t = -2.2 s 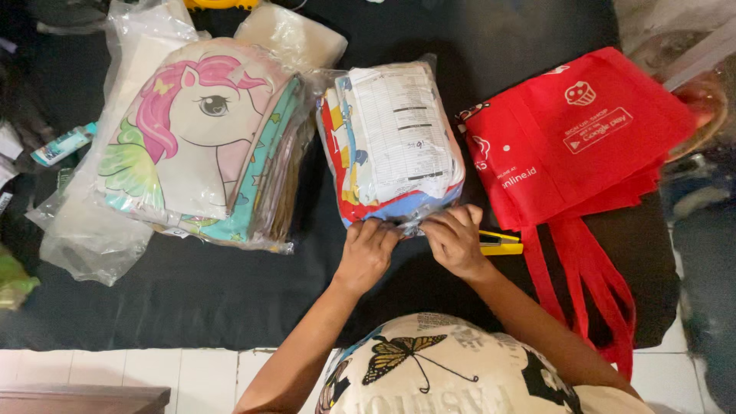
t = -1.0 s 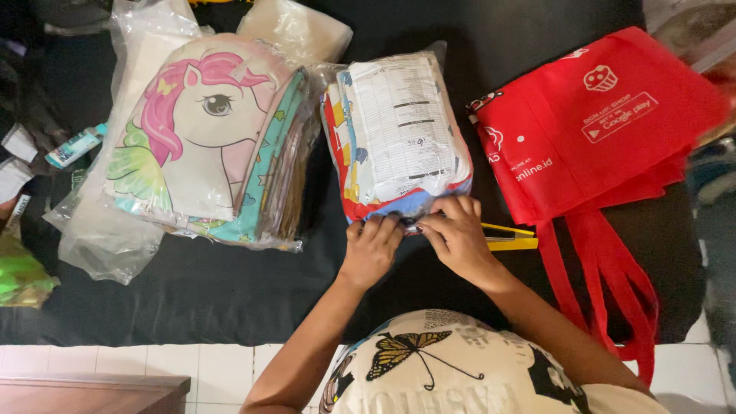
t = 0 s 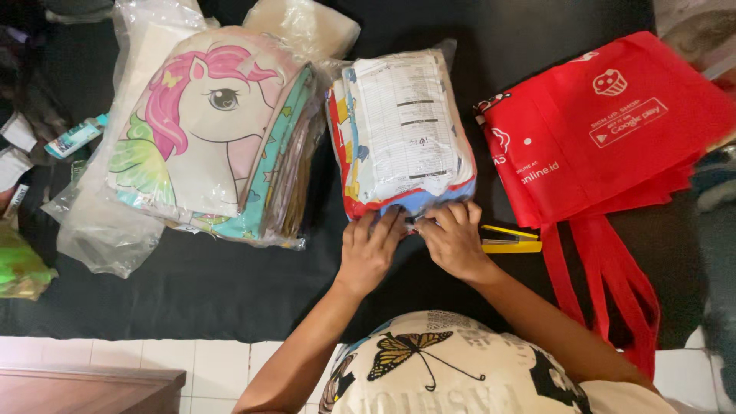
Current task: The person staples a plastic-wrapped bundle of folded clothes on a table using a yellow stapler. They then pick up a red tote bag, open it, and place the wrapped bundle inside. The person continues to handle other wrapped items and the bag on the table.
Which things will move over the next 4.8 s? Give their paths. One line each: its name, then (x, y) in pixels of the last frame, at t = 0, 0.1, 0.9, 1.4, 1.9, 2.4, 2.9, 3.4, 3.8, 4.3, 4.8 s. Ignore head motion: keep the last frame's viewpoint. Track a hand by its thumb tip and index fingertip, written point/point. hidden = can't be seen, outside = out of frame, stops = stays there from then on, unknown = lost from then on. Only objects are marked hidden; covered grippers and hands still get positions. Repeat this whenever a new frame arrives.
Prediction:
left hand: (400, 233)/(401, 213) (398, 232)/(400, 215) (410, 225)/(412, 210) (399, 251)/(411, 226) (399, 233)/(405, 218) (398, 233)/(407, 221) (397, 236)/(391, 229) (404, 240)/(415, 215) (403, 232)/(410, 219) (407, 229)/(412, 214) (398, 231)/(405, 218)
right hand: (422, 231)/(418, 225) (420, 231)/(417, 225) (419, 231)/(418, 228) (420, 231)/(420, 227) (422, 234)/(416, 227) (415, 231)/(418, 219) (423, 229)/(420, 223) (422, 227)/(424, 224) (421, 233)/(428, 215) (420, 224)/(424, 204) (418, 219)/(425, 213)

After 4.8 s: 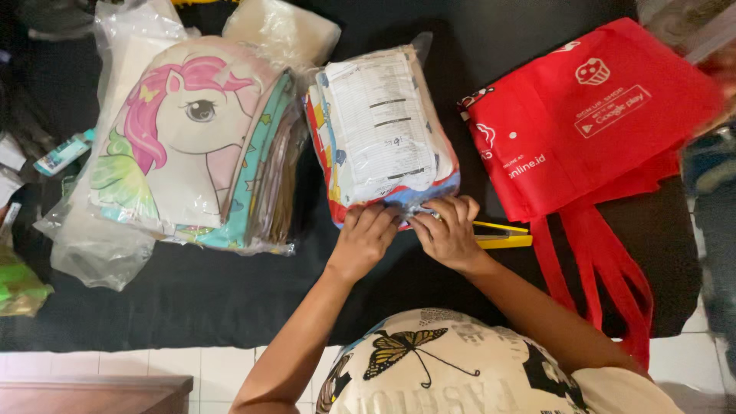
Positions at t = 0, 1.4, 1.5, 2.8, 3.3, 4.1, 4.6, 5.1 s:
yellow stapler: (503, 237) (503, 237) (503, 237) (503, 237) (503, 237) (503, 237) (503, 237) (464, 244)
left hand: (391, 231)/(397, 218) (384, 230)/(381, 216) (400, 239)/(382, 217) (389, 228)/(393, 220) (383, 221)/(386, 208) (382, 223)/(383, 208) (384, 225)/(384, 215) (386, 222)/(385, 216)
right hand: (410, 219)/(417, 212) (408, 222)/(403, 217) (410, 222)/(403, 216) (398, 221)/(392, 208) (399, 220)/(394, 210) (403, 219)/(400, 212) (436, 248)/(426, 240) (458, 259)/(458, 229)

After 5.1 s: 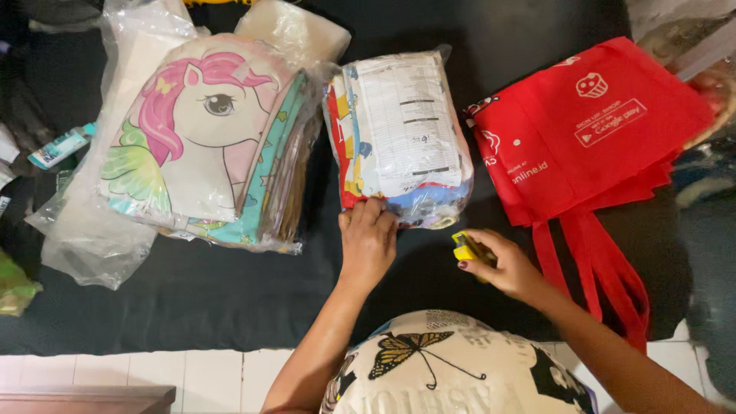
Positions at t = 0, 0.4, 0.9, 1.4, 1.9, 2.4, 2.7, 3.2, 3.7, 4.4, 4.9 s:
yellow stapler: (471, 251) (438, 244) (431, 227) (436, 231) (438, 241) (424, 242) (428, 244) (465, 257) (480, 263) stops
left hand: (395, 226)/(394, 219) (408, 227)/(407, 220) (405, 227)/(406, 215) (396, 226)/(391, 214) (396, 231)/(398, 225) (396, 233)/(399, 228) (399, 232)/(399, 227) (409, 222)/(408, 210) (412, 218)/(413, 206) (414, 215)/(418, 201) (419, 211)/(424, 195)
right hand: (465, 266)/(464, 236) (429, 226)/(421, 228) (410, 204)/(409, 206) (415, 211)/(412, 207) (418, 219)/(418, 221) (406, 217)/(404, 213) (410, 221)/(406, 219) (453, 266)/(453, 235) (437, 203)/(428, 194) (437, 207)/(439, 193) (439, 201)/(438, 195)

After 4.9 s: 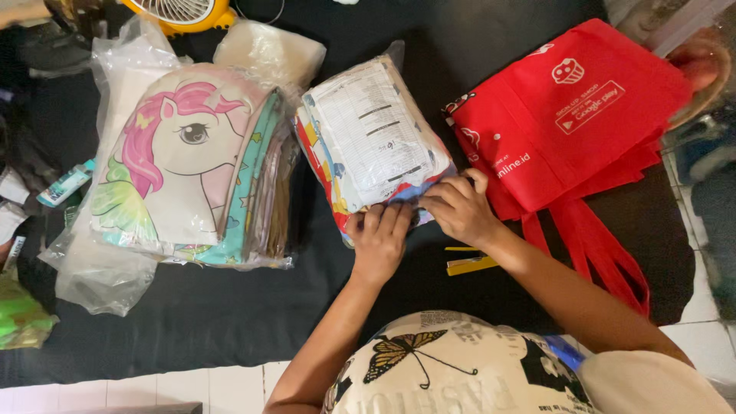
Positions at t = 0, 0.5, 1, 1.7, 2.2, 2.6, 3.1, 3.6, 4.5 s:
left hand: (405, 217)/(408, 202) (404, 218)/(406, 203) (408, 221)/(411, 209) (411, 215)/(419, 195) (409, 217)/(417, 202) (413, 221)/(421, 205) (410, 212)/(416, 194) (417, 204)/(415, 197) (412, 222)/(426, 196)
right hand: (424, 205)/(422, 200) (423, 202)/(422, 197) (429, 202)/(429, 195) (431, 206)/(429, 200) (440, 211)/(449, 196) (439, 198)/(436, 193) (440, 201)/(449, 194) (422, 213)/(429, 206) (426, 203)/(428, 199)

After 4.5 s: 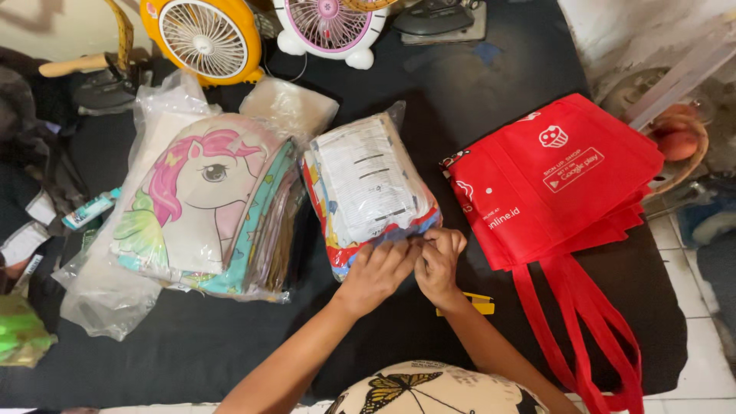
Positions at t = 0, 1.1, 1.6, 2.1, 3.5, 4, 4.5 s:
plastic-wrapped clothes bundle with white paper: (369, 189) (367, 186) (368, 185) (369, 186) (360, 177) (361, 173) (356, 166)
yellow stapler: (469, 306) (469, 306) (469, 306) (469, 306) (430, 246) (426, 235) (429, 222)
left hand: (399, 265)/(413, 242) (401, 253)/(405, 237) (412, 249)/(417, 230) (415, 248)/(421, 234) (410, 237)/(423, 219) (415, 225)/(422, 207) (413, 213)/(417, 200)
right hand: (416, 250)/(418, 246) (423, 242)/(421, 236) (424, 244)/(435, 229) (430, 244)/(430, 240) (423, 254)/(431, 225) (422, 241)/(426, 220) (422, 218)/(426, 210)

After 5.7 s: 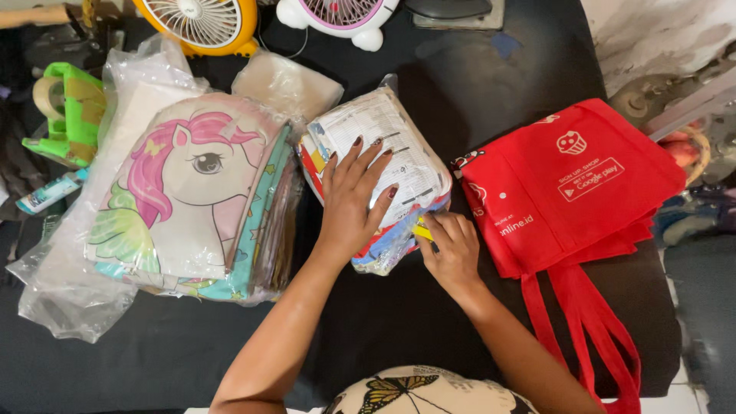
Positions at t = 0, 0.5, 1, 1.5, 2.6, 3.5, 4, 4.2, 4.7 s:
yellow stapler: (424, 229) (440, 248) (418, 247) (431, 248) (447, 296) stops
left hand: (393, 190)/(387, 156) (394, 253)/(392, 237) (391, 255)/(388, 247) (394, 250)/(390, 244) (407, 248)/(403, 236) (410, 246)/(411, 232) (416, 243)/(424, 216) (417, 239)/(419, 218) (416, 240)/(422, 222)
right hand: (419, 237)/(425, 216) (432, 253)/(436, 227) (428, 242)/(409, 228) (438, 257)/(423, 236) (421, 237)/(420, 230) (426, 237)/(437, 219) (430, 233)/(435, 228) stops

